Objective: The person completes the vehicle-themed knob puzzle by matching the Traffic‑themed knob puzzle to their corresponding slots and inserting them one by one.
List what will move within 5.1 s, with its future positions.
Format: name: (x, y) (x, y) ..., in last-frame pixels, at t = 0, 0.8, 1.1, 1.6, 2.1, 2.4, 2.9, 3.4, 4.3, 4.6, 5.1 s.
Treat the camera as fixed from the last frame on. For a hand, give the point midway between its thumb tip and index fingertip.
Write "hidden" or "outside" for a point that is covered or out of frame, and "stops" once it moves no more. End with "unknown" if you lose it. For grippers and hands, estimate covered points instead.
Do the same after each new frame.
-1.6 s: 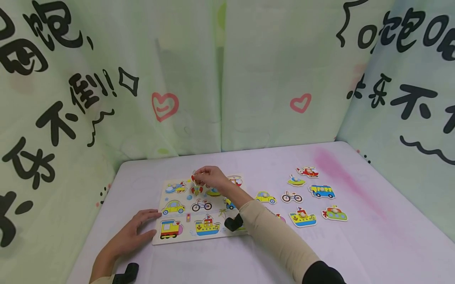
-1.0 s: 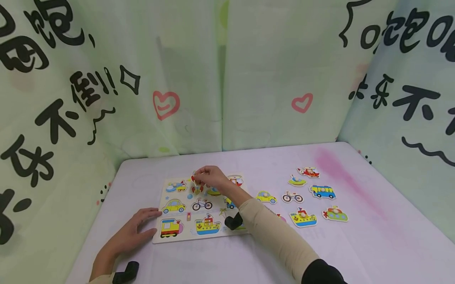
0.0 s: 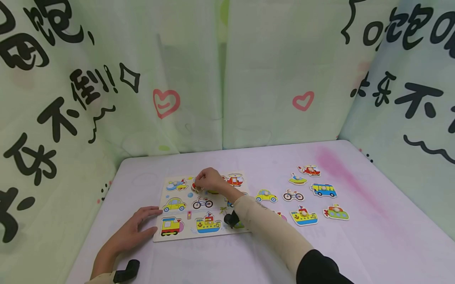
right hand: (203, 182) (203, 185) (203, 184) (204, 183) (204, 181) (206, 181) (215, 178) (226, 176) (243, 171) (250, 170) (261, 168)

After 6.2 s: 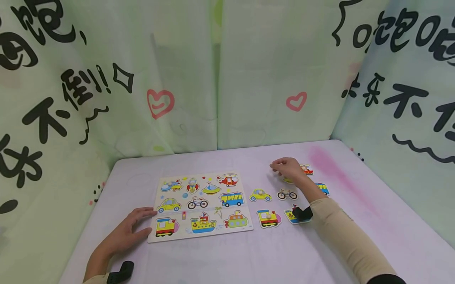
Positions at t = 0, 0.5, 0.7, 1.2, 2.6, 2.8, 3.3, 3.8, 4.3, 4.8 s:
right hand: (277, 165) (284, 163) (287, 164) (295, 164) (307, 167) (307, 167) (307, 167) (305, 168) (307, 169) (312, 164)

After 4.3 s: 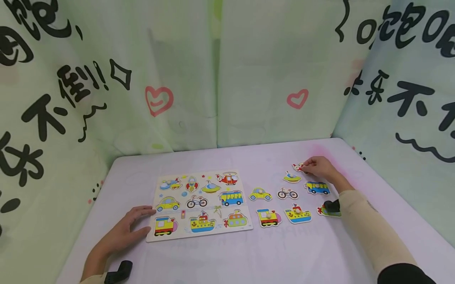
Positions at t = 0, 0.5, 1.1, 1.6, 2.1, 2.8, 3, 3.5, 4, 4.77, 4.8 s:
red helicopter puzzle piece: (303, 167) (310, 165) (305, 162) (298, 163) (286, 164) (269, 168) (264, 169) (255, 169) (245, 172) (232, 176) (232, 177)
right hand: (308, 168) (314, 163) (309, 160) (302, 162) (291, 163) (274, 166) (269, 167) (261, 168) (251, 171) (240, 175) (240, 175)

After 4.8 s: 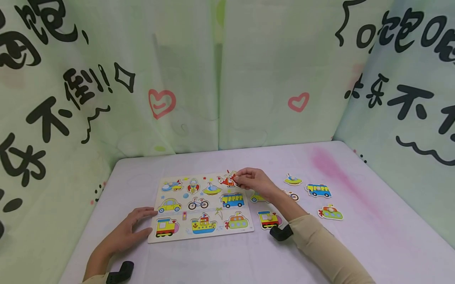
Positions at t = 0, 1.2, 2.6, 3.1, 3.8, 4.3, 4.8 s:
red helicopter puzzle piece: (233, 178) (215, 185) (227, 180) stops
right hand: (241, 177) (225, 183) (233, 177) (234, 179) (233, 179) (234, 178) (242, 169)

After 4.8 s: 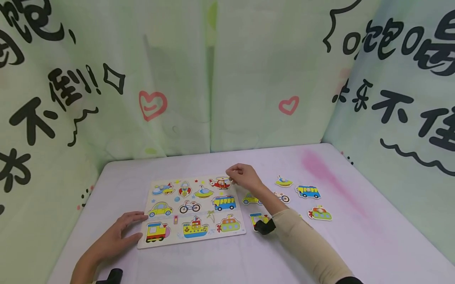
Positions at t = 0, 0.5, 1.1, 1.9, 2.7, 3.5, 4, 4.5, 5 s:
yellow UFO puzzle piece: (284, 181) (284, 181) (284, 181) hidden (283, 182) (282, 179) (277, 178) (261, 176) (246, 177)
right hand: (234, 171) (242, 172) (258, 172) (278, 176) (285, 180) (285, 177) (279, 175) (265, 173) (251, 175)

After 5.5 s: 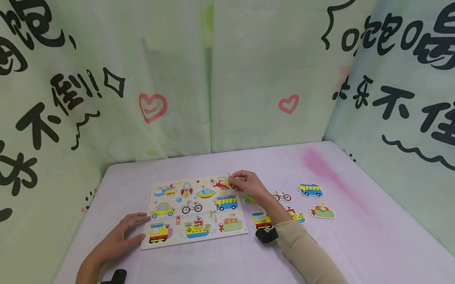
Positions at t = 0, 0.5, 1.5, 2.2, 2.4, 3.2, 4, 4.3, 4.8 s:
yellow UFO puzzle piece: (231, 181) (215, 186) (203, 193) stops
right hand: (235, 178) (221, 183) (209, 189) (210, 191) (210, 190) (210, 191) (221, 190) (227, 191) (238, 192)

